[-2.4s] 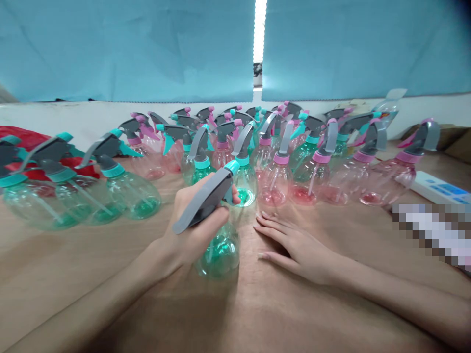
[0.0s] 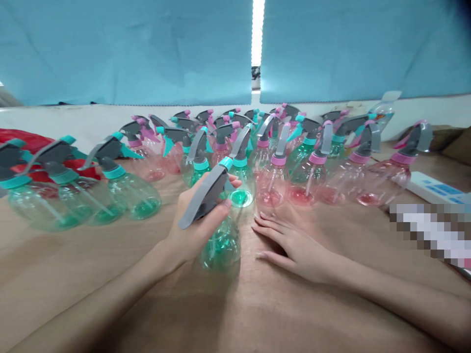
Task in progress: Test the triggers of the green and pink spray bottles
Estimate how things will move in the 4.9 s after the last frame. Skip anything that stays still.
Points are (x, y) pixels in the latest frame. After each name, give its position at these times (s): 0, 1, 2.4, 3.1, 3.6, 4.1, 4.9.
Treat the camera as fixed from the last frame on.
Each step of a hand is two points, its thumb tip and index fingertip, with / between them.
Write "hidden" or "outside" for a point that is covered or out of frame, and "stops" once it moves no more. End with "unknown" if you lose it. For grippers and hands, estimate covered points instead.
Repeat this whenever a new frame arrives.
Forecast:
left hand: (230, 201)/(236, 182) (226, 206)/(230, 203) (230, 205)/(235, 182) (230, 204)/(235, 182) (225, 206)/(235, 180) (221, 205)/(228, 198) (229, 204)/(235, 181)

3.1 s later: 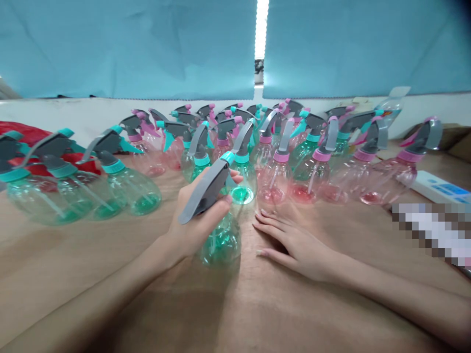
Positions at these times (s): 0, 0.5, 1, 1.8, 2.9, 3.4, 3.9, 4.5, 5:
green spray bottle with grey head: (217, 218) (217, 219) (215, 220) (218, 217) (218, 218) (215, 221) (219, 219) (218, 223) (165, 241)
left hand: (231, 200)/(237, 177) (226, 202)/(236, 176) (222, 201)/(229, 194) (230, 200)/(236, 177) (231, 199)/(237, 180) (223, 203)/(230, 198) (232, 199)/(240, 182) (238, 192)/(237, 174) (161, 236)/(159, 195)

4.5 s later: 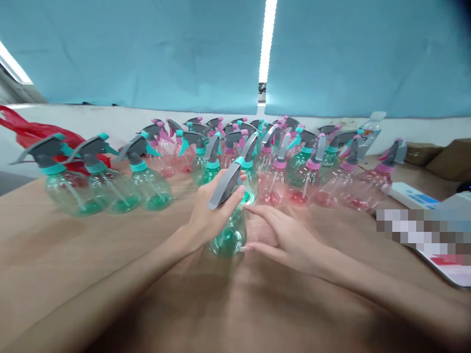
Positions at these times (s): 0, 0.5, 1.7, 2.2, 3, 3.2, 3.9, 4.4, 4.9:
green spray bottle with grey head: (227, 216) (184, 228) (182, 177) stops
green spray bottle with grey head: (208, 166) (208, 166) (208, 166) (208, 166) (214, 205) (217, 223) (235, 214) stops
left hand: (247, 188)/(246, 175) (186, 219)/(183, 189) (158, 240)/(162, 242) (159, 239)/(162, 243) (196, 227)/(190, 208) (240, 212)/(229, 177) (245, 200)/(253, 183) (243, 200)/(251, 192) unknown
right hand: (246, 247)/(242, 211) (175, 248)/(185, 222) (183, 194)/(187, 171) (208, 183)/(219, 164) (205, 215)/(218, 196) (213, 237)/(219, 215) (262, 248)/(257, 219) stops

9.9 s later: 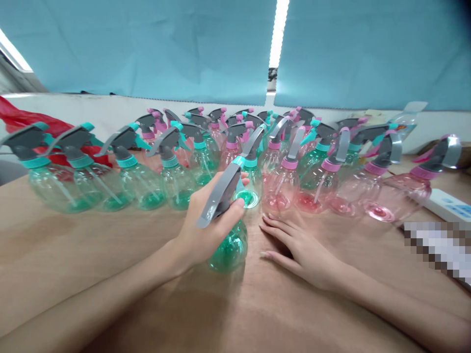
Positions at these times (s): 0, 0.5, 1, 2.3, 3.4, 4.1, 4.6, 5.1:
left hand: (241, 200)/(247, 181) (241, 201)/(247, 181) (237, 207)/(248, 195) (241, 209)/(252, 186) (240, 209)/(251, 188) (237, 207)/(242, 200) (241, 206)/(251, 184) (243, 209)/(255, 178)

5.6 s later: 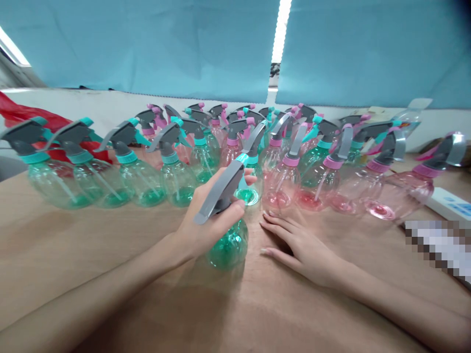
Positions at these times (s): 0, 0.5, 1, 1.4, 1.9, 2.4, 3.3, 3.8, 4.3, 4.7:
green spray bottle with grey head: (225, 217) (225, 217) (223, 220) (225, 217) (225, 217) (225, 218) (226, 218) (216, 195) (216, 177) (214, 174)
left hand: (243, 206)/(256, 179) (241, 206)/(252, 186) (241, 202)/(244, 195) (242, 202)/(249, 182) (242, 201)/(249, 180) (243, 200)/(249, 177) (244, 199)/(253, 179) (226, 173)/(232, 167) (222, 156)/(225, 152) (218, 156)/(218, 156)

